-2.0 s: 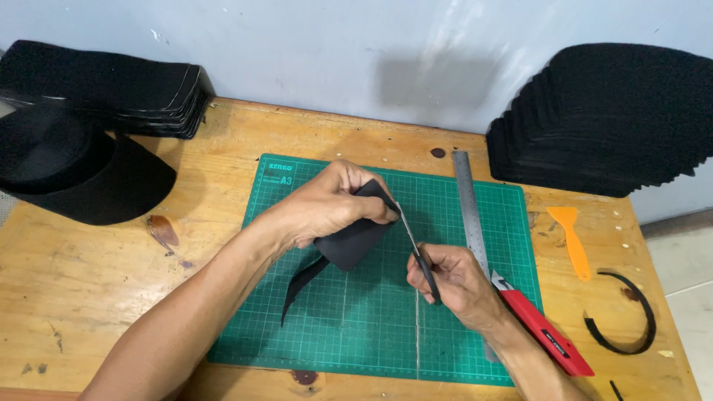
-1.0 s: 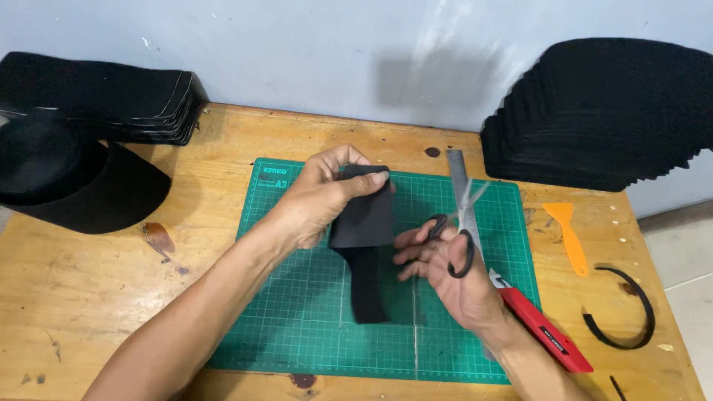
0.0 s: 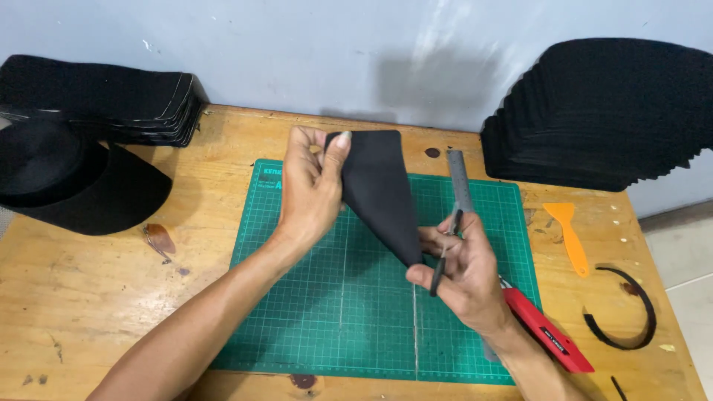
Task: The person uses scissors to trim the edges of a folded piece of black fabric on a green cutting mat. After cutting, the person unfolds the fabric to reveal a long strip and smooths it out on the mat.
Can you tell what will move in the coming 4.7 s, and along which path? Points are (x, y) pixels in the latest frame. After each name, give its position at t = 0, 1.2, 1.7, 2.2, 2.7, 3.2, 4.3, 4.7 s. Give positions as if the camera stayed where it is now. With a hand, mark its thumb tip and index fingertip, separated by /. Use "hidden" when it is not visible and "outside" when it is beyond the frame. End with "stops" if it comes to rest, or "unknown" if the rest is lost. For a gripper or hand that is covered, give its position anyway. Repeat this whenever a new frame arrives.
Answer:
black fabric strip: (381, 192) (357, 266) (357, 263) (361, 256) (369, 259) (371, 260) (376, 263) (389, 268)
black-handled scissors: (446, 252) (439, 224) (459, 225) (424, 242) stops
left hand: (343, 137)/(336, 143) (411, 230)/(391, 225) (409, 207)/(404, 203) (401, 186)/(384, 182) (406, 190)/(397, 189) (407, 195)/(400, 192) (412, 196)/(392, 199) (416, 203)/(395, 206)
right hand: (408, 277)/(439, 229) (417, 246)/(444, 219) (438, 231)/(439, 233) (412, 258)/(413, 271) (404, 253)/(413, 272) (406, 251)/(413, 271) (416, 257)/(418, 279) (409, 258)/(410, 271)

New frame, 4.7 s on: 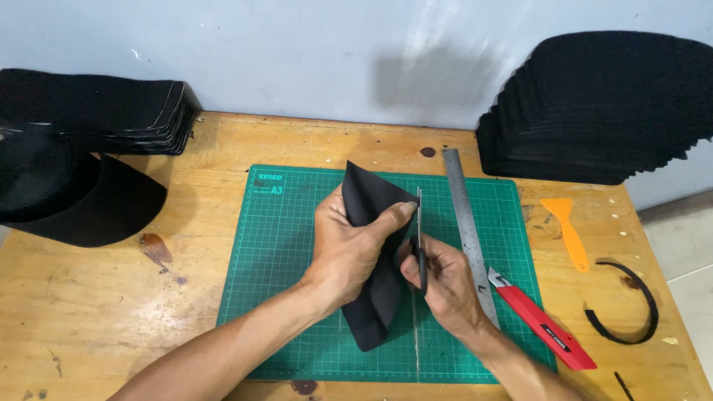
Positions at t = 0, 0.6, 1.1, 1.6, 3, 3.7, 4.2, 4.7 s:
black fabric strip: (384, 271) (388, 273) (386, 271) (378, 269) (361, 261) (354, 257) stops

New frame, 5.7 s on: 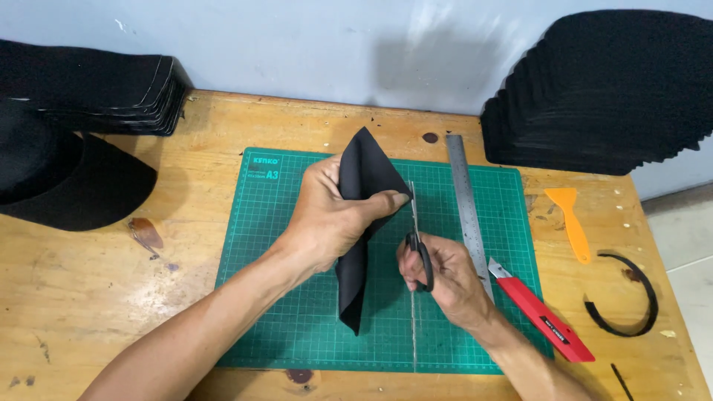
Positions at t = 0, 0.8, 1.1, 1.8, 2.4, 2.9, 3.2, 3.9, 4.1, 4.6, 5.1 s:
black fabric strip: (356, 250) (346, 240) (346, 237) (375, 256) (364, 271) (377, 259) (388, 258) (384, 256) (392, 249) (397, 239) (371, 234)
black-handled scissors: (416, 237) (415, 240) (423, 234) (486, 214) (459, 221) (465, 219) (469, 219) (458, 218) (460, 216) (466, 211) (461, 215)
left hand: (406, 195)/(392, 192) (398, 197)/(373, 192) (397, 194)/(378, 189) (425, 217)/(413, 194) (414, 213)/(402, 212) (410, 230)/(387, 173) (422, 230)/(428, 222) (407, 234)/(372, 222) (405, 226)/(394, 202) (375, 221)/(381, 205) (403, 200)/(408, 192)
right hand: (407, 257)/(406, 275) (408, 257)/(408, 276) (411, 250)/(414, 273) (449, 228)/(454, 197) (427, 246)/(445, 219) (431, 231)/(457, 211) (435, 231)/(462, 210) (423, 237)/(446, 218) (428, 233)/(450, 216) (434, 228)/(455, 213) (440, 236)/(424, 237)

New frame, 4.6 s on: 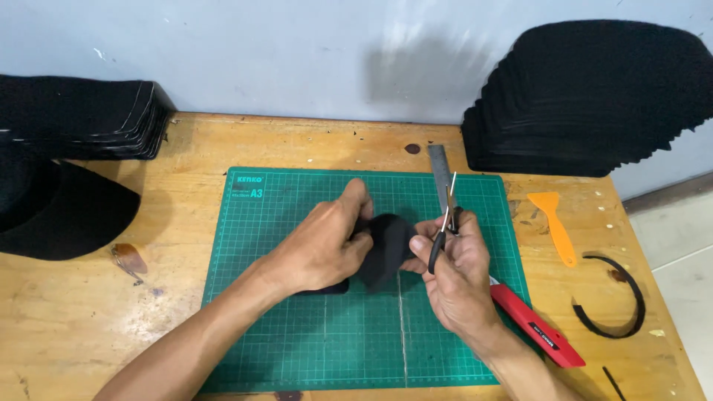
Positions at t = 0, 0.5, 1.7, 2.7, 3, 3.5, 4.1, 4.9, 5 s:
black fabric strip: (380, 253) (353, 249) (350, 246) (351, 248) (352, 248) (353, 249) (372, 261) stops
black-handled scissors: (447, 222) (440, 226) (401, 246) stops
left hand: (356, 236)/(362, 220) (382, 214)/(387, 206) (380, 198)/(374, 194) (380, 203)/(378, 197) (382, 202)/(378, 198) (380, 202)/(378, 198) (392, 210)/(383, 208) stops
right hand: (416, 240)/(436, 224) (420, 248)/(406, 250) (388, 268)/(397, 286) (385, 267)/(400, 288) (385, 266)/(402, 288) (383, 266)/(396, 285) stops

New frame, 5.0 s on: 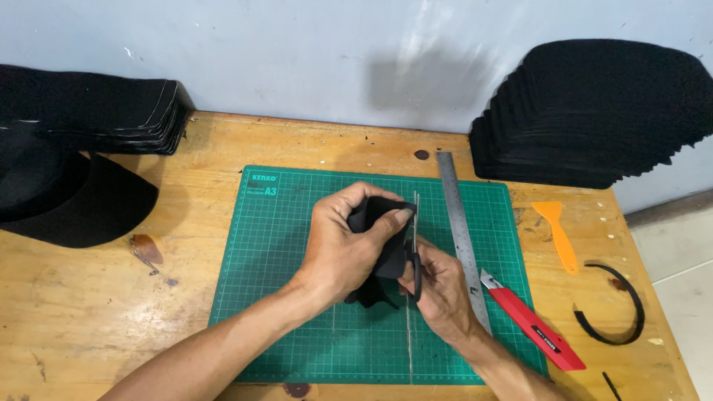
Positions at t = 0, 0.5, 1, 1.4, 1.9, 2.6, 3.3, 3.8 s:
black fabric strip: (387, 261) (384, 258) (378, 256) (367, 251) (357, 250) (347, 249) (344, 252) (345, 242)
black-handled scissors: (414, 248) (415, 248) (413, 247) (410, 250) (409, 252) (405, 256) (406, 258) (431, 232)
left hand: (407, 211)/(402, 208) (407, 211)/(405, 210) (406, 211)/(403, 207) (400, 214)/(399, 208) (393, 216)/(392, 211) (386, 221)/(384, 215) (383, 226)/(381, 218) (372, 209)/(372, 189)
right hand: (400, 265)/(404, 279) (402, 266)/(408, 285) (401, 268)/(405, 287) (399, 270)/(404, 293) (398, 273)/(405, 293) (399, 283)/(403, 295) (402, 281)/(401, 296) (412, 248)/(416, 254)

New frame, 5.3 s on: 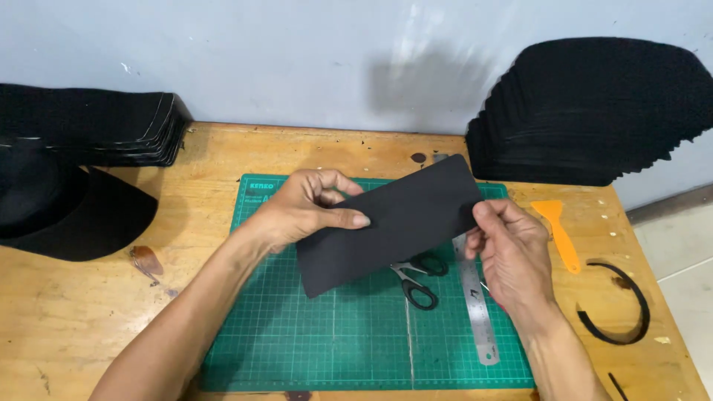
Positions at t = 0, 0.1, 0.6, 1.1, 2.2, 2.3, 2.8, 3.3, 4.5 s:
black fabric strip: (390, 225) (397, 215) (403, 193) (407, 187) (418, 193) (418, 190) (421, 195) (502, 176) (625, 63)
left hand: (361, 222)/(356, 197) (349, 224)/(347, 198) (321, 188)/(324, 165) (313, 178)/(319, 151) (338, 200)/(329, 157) (341, 202)/(329, 151) (347, 181)/(347, 166) (412, 173)/(413, 166) (552, 55)/(554, 40)
right hand: (477, 206)/(472, 211) (488, 201)/(486, 210) (499, 194)/(491, 214) (498, 194)/(493, 208) (497, 204)/(521, 182) (495, 202)/(514, 185) (504, 202)/(520, 186) (604, 175)/(628, 173) (702, 65)/(696, 58)

